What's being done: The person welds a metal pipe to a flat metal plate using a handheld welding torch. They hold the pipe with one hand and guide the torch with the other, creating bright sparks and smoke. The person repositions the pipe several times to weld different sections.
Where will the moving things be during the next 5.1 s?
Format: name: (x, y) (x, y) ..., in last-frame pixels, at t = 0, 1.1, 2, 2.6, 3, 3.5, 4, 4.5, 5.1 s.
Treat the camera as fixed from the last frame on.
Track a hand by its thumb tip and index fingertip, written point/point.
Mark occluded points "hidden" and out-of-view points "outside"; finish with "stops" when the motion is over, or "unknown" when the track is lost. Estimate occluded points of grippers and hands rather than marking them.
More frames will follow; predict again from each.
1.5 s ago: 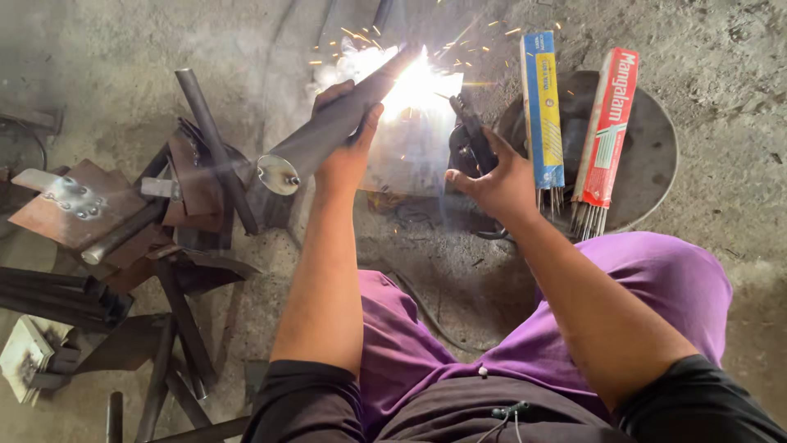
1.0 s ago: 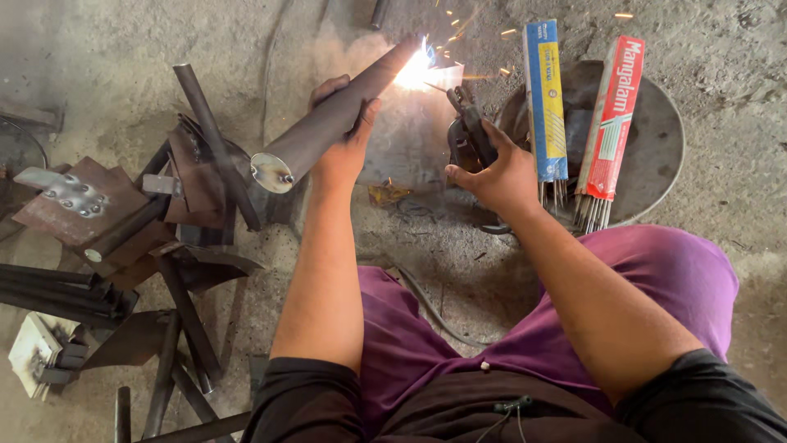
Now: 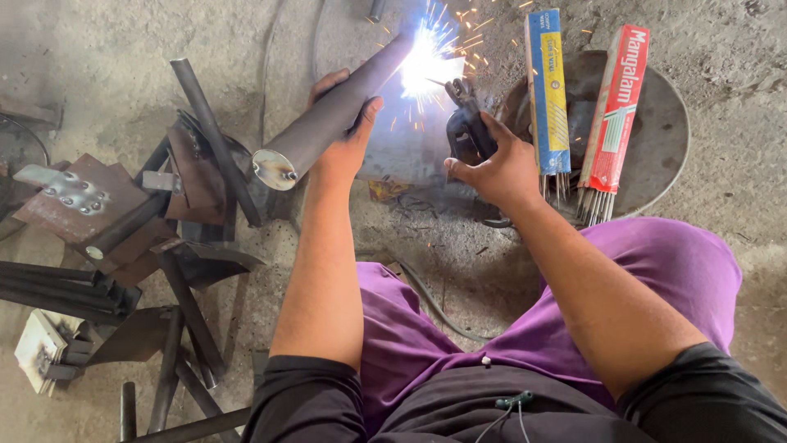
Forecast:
metal pipe with attached plate: (336, 111) (335, 110) (338, 107) (341, 107) (344, 108) (348, 111) (465, 53) outside outside
black welding electrode holder: (472, 121) (473, 121) (474, 120) (473, 121) (471, 123) (472, 125) (505, 127) (497, 132) (499, 117)
left hand: (378, 103)/(344, 76) (377, 102)/(340, 76) (380, 103)/(348, 74) (379, 108)/(348, 76) (382, 107)/(350, 74) (388, 105)/(362, 74) (476, 69)/(450, 25) (615, 27)/outside (662, 48)/outside
right hand: (447, 165)/(487, 112) (449, 164)/(484, 112) (452, 165)/(483, 114) (448, 166)/(485, 113) (447, 170)/(486, 115) (447, 165)/(490, 112) (511, 157)/(516, 112) (521, 182)/(516, 145) (513, 145)/(505, 118)

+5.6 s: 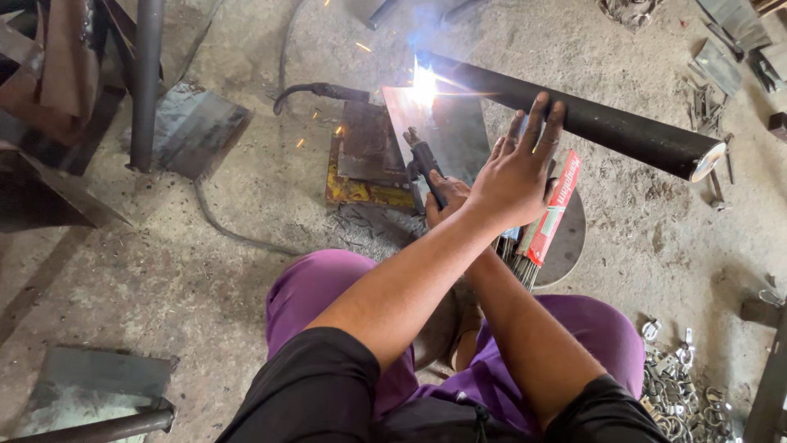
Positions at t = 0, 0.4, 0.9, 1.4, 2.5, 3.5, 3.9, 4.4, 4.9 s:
metal pipe with attached plate: (541, 103) (542, 100) (547, 103) (542, 102) (538, 101) (537, 99) (537, 100) (502, 95) (419, 61)
black welding electrode holder: (425, 164) (428, 161) (429, 160) (425, 156) (419, 159) (420, 160) (420, 160) (458, 205) (521, 183)
left hand: (556, 173)/(556, 102) (555, 182)/(559, 105) (551, 188)/(554, 109) (554, 192)/(548, 108) (552, 194)/(544, 109) (550, 193)/(544, 106) (550, 194)/(543, 106) (486, 140)/(509, 77) (403, 83)/(430, 58)
right hand: (428, 193)/(431, 174) (431, 189)/(436, 164) (429, 185)/(437, 161) (426, 185)/(434, 160) (422, 186)/(428, 163) (421, 185)/(428, 161) (425, 187)/(426, 169) (453, 209)/(463, 186) (542, 191)/(532, 181)

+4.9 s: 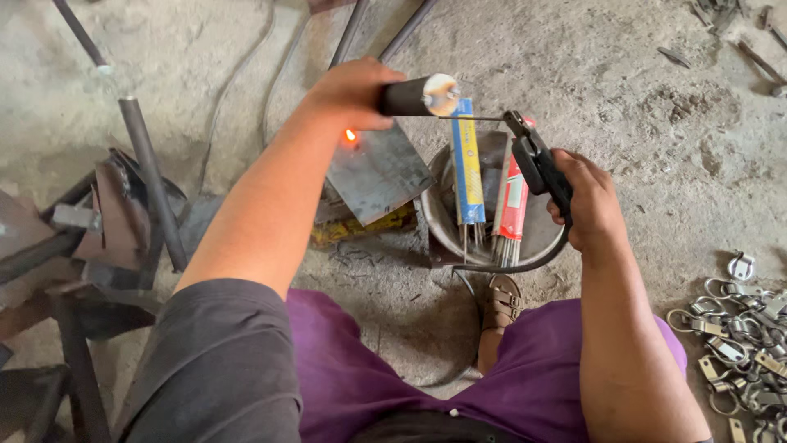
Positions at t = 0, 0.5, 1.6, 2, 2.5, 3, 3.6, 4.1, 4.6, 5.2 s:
metal pipe with attached plate: (391, 98) (239, 82) (277, 192) (267, 211) (255, 219) stops
black welding electrode holder: (539, 162) (531, 186) (465, 164) (448, 182) (438, 195) stops
left hand: (384, 123)/(400, 92) (245, 50)/(203, 45) (278, 190)/(258, 183) (262, 214)/(240, 204) (241, 224)/(223, 213) stops
right hand: (561, 162)/(552, 155) (520, 221)/(540, 172) (446, 204)/(484, 153) (426, 218)/(461, 175) (416, 233)/(451, 184) stops

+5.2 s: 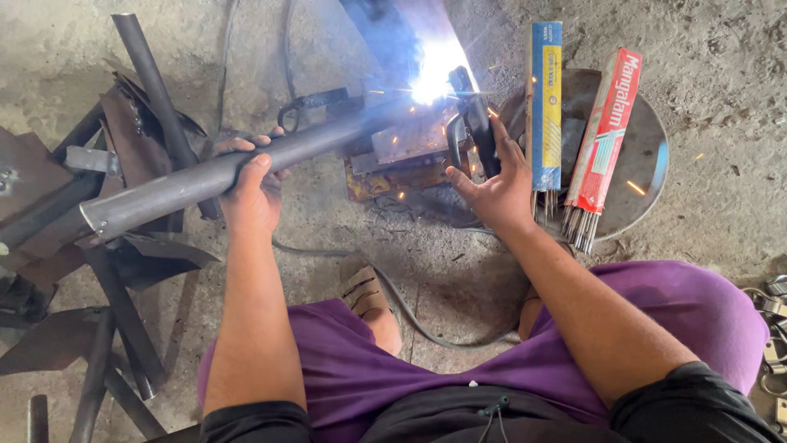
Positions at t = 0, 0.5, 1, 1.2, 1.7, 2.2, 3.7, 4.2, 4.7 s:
metal pipe with attached plate: (283, 153) (283, 153) (283, 152) (284, 153) (283, 153) (284, 150) (292, 135) (293, 131) (291, 122)
black welding electrode holder: (476, 126) (476, 126) (475, 126) (474, 127) (481, 123) (495, 109) (495, 117) (493, 115) (499, 124)
left hand: (265, 161)/(243, 146) (265, 160)/(242, 146) (265, 162)/(243, 148) (266, 163)/(245, 149) (270, 160)/(247, 147) (285, 156)/(260, 142) (337, 119)/(311, 107) (339, 114)/(316, 100) (343, 107)/(323, 92)
right hand: (450, 171)/(495, 116) (449, 172)/(493, 116) (448, 172)/(493, 116) (446, 175)/(488, 115) (454, 170)/(500, 116) (470, 161)/(517, 103) (479, 161)/(513, 104) stops

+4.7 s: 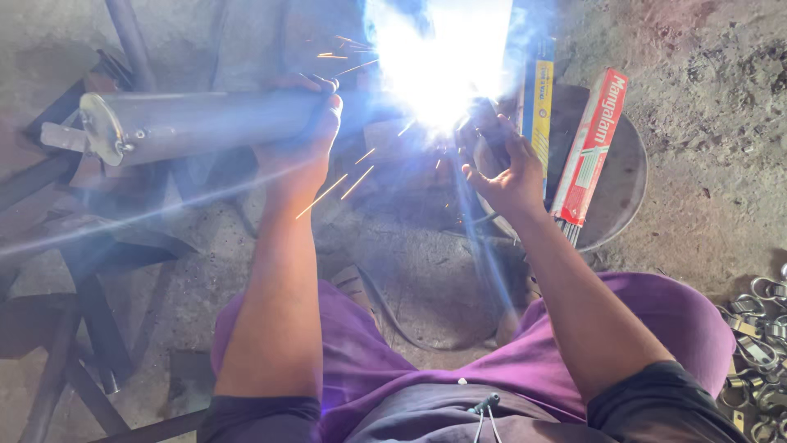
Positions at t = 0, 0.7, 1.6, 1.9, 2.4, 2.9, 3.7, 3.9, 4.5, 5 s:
metal pipe with attached plate: (283, 116) (285, 110) (292, 101) (291, 100) (289, 101) (285, 101) (280, 102) stops
black welding electrode holder: (488, 133) (480, 136) (480, 149) (478, 151) (478, 152) (473, 153) (469, 152) (467, 155) (463, 156) (461, 157)
left hand: (336, 104)/(317, 88) (335, 96)/(311, 83) (349, 82)/(327, 77) (347, 79)/(326, 77) (343, 79)/(322, 76) (339, 80)/(317, 76) (328, 80)/(307, 78) stops
right hand: (466, 168)/(501, 115) (462, 172)/(497, 120) (457, 177)/(501, 124) (452, 179)/(497, 125) (455, 182)/(495, 125) (458, 186)/(486, 134) (453, 183)/(486, 131) (455, 183)/(483, 130) (456, 185)/(477, 135) (458, 188)/(477, 139)

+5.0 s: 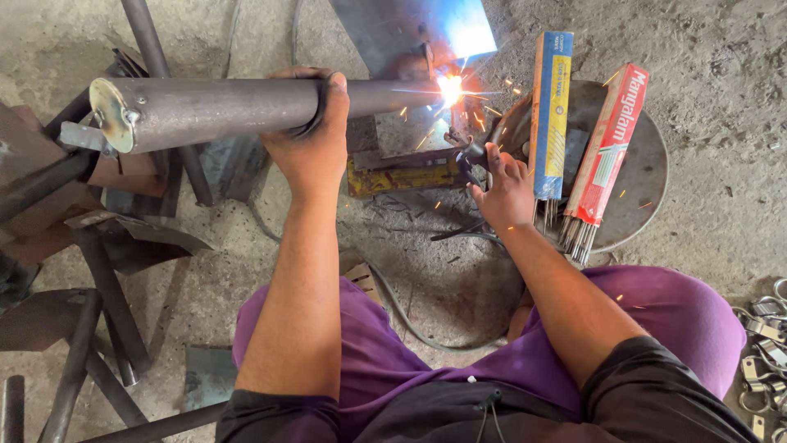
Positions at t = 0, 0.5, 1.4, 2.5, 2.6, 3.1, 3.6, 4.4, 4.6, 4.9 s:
metal pipe with attached plate: (289, 103) (289, 103) (288, 105) (287, 104) (287, 103) (315, 105) (351, 124) (497, 170) (503, 177) (516, 176)
black welding electrode holder: (472, 154) (469, 155) (467, 157) (469, 160) (474, 155) (481, 114) (475, 132) (573, 98) (566, 87) (562, 86)
left hand: (339, 80)/(315, 77) (336, 80)/(316, 78) (336, 81)/(317, 81) (338, 83)/(323, 82) (338, 82)/(322, 83) (361, 89)/(335, 81) (397, 115)/(373, 102) (510, 236)/(529, 220) (524, 250)/(534, 239) (545, 263)/(556, 249)
right hand: (469, 185)/(488, 135) (468, 186)/(484, 136) (467, 188)/(482, 141) (470, 191)/(485, 144) (467, 183)/(488, 143) (453, 157)/(505, 100) (455, 173)/(492, 119) (588, 125)/(593, 93) (582, 116)/(593, 85) (576, 112)/(586, 86)

